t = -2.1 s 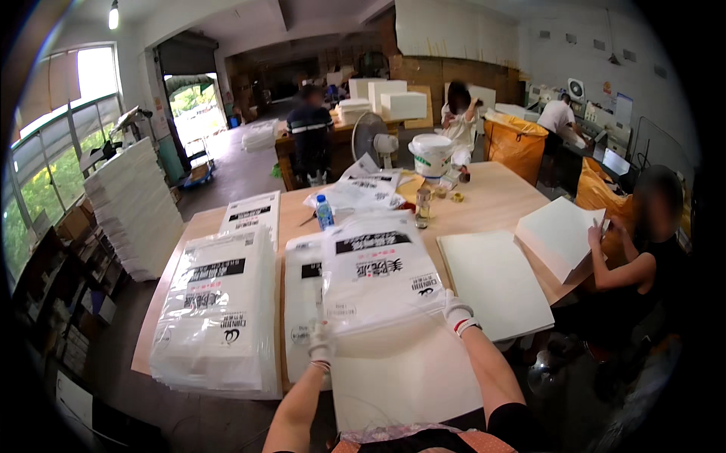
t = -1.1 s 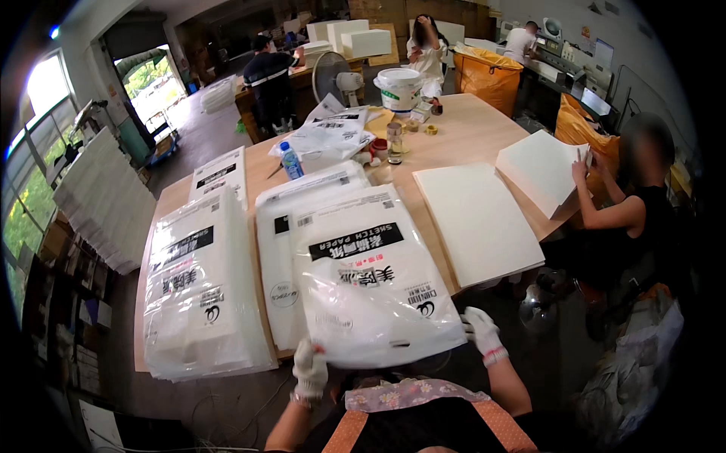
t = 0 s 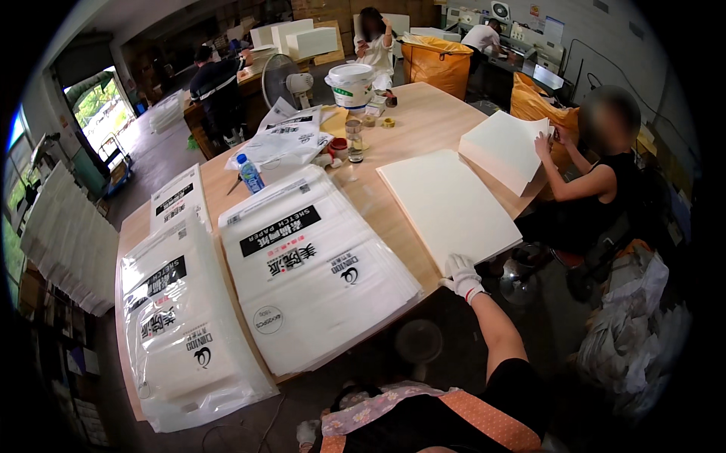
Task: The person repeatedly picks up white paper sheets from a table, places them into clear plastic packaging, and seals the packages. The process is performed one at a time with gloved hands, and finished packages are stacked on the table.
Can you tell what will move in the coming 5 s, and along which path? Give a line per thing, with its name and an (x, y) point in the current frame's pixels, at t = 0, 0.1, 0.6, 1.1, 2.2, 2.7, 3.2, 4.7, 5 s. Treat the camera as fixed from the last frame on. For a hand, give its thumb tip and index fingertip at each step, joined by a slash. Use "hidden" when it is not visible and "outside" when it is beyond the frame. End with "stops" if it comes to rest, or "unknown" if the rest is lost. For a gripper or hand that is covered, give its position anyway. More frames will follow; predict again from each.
printed clear plastic bag: (306, 266) (306, 266) (306, 266) (306, 266) (298, 257) (298, 256) (324, 243) (157, 297) (173, 312)
white paper sheets: (449, 207) (451, 205) (466, 207) (470, 261) (387, 330) (386, 329) (385, 338) (149, 314) hidden
left hand: (318, 426)/(315, 423) (329, 408)/(324, 405) (441, 299)/(442, 297) (423, 289)/(423, 281) (322, 280)/(324, 280) (344, 232)/(343, 232) (386, 300)/(389, 283) (134, 408)/(128, 403) (176, 412)/(173, 412)
right hand: (443, 281)/(450, 255) (444, 274)/(451, 250) (447, 248)/(448, 248) (495, 268)/(490, 269) (450, 364)/(453, 356) (450, 360)/(460, 352) (423, 248)/(422, 226) (260, 350)/(257, 356) (271, 369)/(266, 366)

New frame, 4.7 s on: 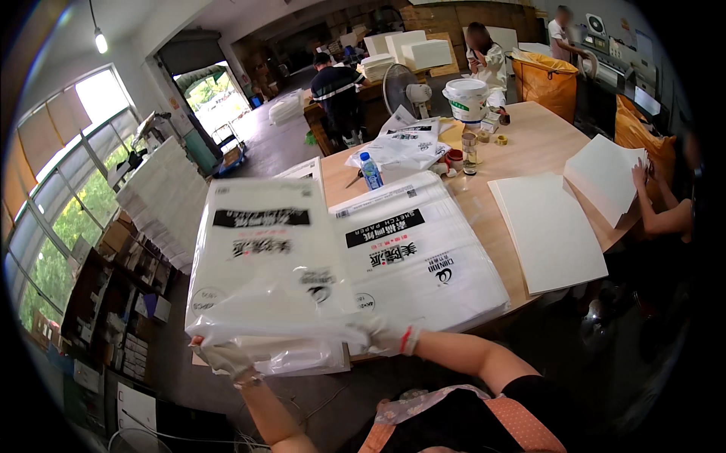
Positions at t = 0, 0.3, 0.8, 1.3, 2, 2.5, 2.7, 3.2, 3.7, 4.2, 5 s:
printed clear plastic bag: (267, 258) (279, 273) stops
printed clear plastic bag: (406, 255) (406, 255) (406, 255) (406, 255) (406, 255) (406, 255) (406, 255) (413, 252) (414, 253) (430, 261) (447, 301)
white paper sheets: (549, 230) (549, 230) (549, 230) (553, 230) (534, 282) (541, 295) (545, 292) (465, 326) (468, 326) (496, 314) (450, 312)
left hand: (206, 340)/(201, 335) (240, 363)/(236, 363) (374, 382)/(371, 380) (474, 348)/(473, 344) (505, 316)/(508, 302) (450, 326)/(443, 319) (418, 315)/(412, 315) (411, 203)/(415, 201) (424, 271)/(423, 266) (524, 331)/(536, 304) (399, 392)/(401, 388)
right hand: (354, 321)/(348, 327) (357, 340)/(353, 339) (526, 294)/(541, 272) (533, 278)/(537, 270) (571, 297)/(564, 298) (557, 321)/(555, 318) (562, 333)/(561, 331) (501, 378)/(511, 373) (503, 388)/(513, 385) (518, 319)/(524, 312) (519, 357)/(512, 339)

